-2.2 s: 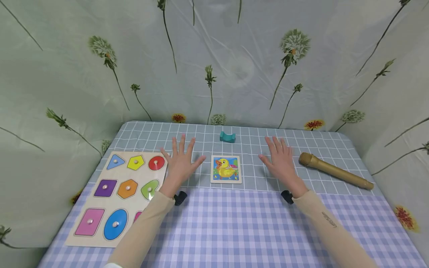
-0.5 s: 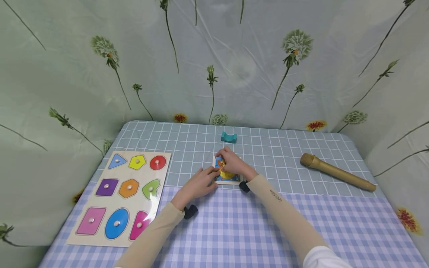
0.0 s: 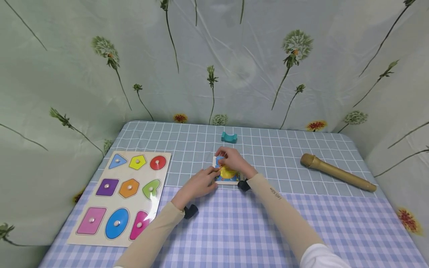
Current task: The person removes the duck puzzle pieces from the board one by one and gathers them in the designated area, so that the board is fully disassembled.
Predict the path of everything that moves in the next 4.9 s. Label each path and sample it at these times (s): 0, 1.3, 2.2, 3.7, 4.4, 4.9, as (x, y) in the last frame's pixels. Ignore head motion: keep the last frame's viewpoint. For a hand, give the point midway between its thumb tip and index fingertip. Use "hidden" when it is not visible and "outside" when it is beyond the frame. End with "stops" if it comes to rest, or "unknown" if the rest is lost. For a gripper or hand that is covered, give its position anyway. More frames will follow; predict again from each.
blue corner puzzle piece with duck beak: (220, 160) (250, 156) stops
puzzle piece with yellow duck head: (227, 162) (227, 162) (228, 162) (260, 159) stops
left hand: (217, 179) (222, 178) (226, 179) (229, 179) (232, 181) (232, 181)
right hand: (215, 159) (245, 155) (225, 164) (263, 158) (239, 161) (233, 166)

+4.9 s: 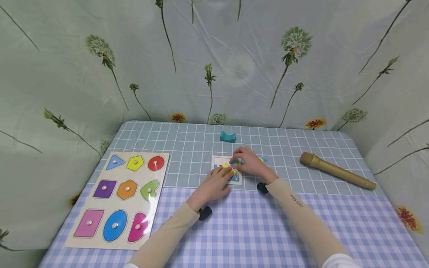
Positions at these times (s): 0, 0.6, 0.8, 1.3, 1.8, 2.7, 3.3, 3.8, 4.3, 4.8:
blue and green corner puzzle piece: (235, 162) (232, 160) (233, 160) (253, 157) (272, 159) stops
pink and yellow duck tail puzzle piece: (236, 171) (236, 171) (236, 171) (236, 171) (236, 171) (236, 171) (236, 169) (235, 168) (234, 167) (254, 165)
right hand: (232, 166) (231, 161) (231, 160) (252, 153) (271, 157) (268, 156) (235, 169) (234, 170) (232, 167) (252, 164)

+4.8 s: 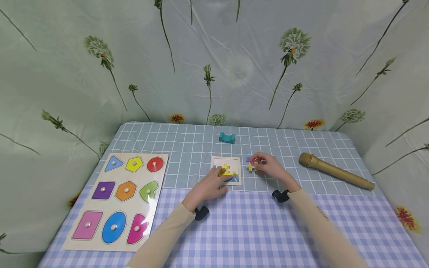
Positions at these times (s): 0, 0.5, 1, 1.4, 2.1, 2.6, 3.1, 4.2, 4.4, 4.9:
pink and yellow duck tail puzzle piece: (253, 166) (272, 171) stops
yellow duck body puzzle piece: (227, 170) (227, 170) (227, 170) (227, 170) (225, 170) (226, 169) (233, 165) (260, 170) stops
left hand: (228, 183) (228, 183) (228, 183) (227, 184) (225, 185) (225, 185) (225, 185) (225, 184) (225, 184) (217, 183)
right hand: (251, 164) (270, 168) (270, 169) (262, 166) (225, 170) (225, 167) (231, 161) (260, 166) (260, 166) (240, 166)

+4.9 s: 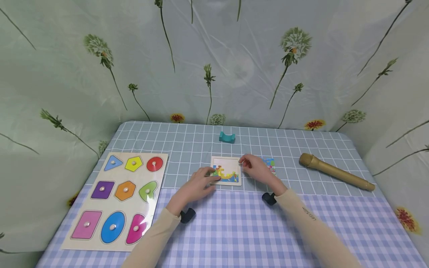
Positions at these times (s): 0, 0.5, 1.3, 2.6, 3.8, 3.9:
blue and yellow duck chest puzzle piece: (218, 169) (219, 169) (218, 168) (251, 168) hidden hidden
right hand: (240, 167) (219, 169) (218, 167) (250, 168) (232, 176) (232, 176)

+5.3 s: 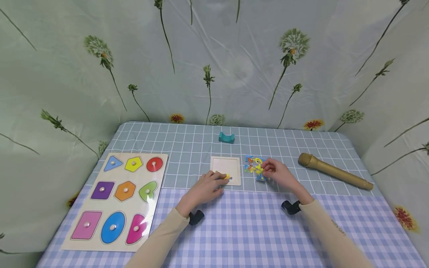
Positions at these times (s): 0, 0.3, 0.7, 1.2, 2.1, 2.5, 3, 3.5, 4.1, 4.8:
blue corner puzzle piece with water and reeds: (261, 176) (273, 182) stops
yellow and blue duck belly puzzle piece: (228, 177) (228, 177) (228, 177) (228, 177) (225, 178) (224, 177) (224, 177) (250, 175) (261, 180) (259, 179)
left hand: (225, 186) (225, 186) (225, 186) (220, 186) (216, 187) stops
right hand: (261, 171) (273, 178) (273, 178) (273, 179) (225, 177) (224, 176) (223, 175) (249, 172) (261, 178) (258, 179)

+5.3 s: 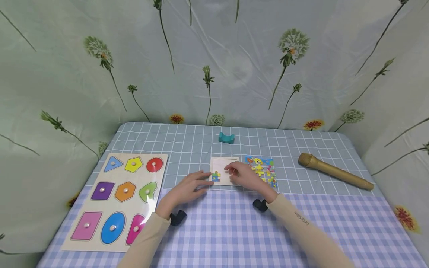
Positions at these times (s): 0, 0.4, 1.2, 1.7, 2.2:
blue corner puzzle piece with green tab: (216, 177) (216, 176) (216, 176) (232, 173) (249, 176)
right hand: (226, 175) (215, 177) (216, 174) (231, 169) (249, 172)

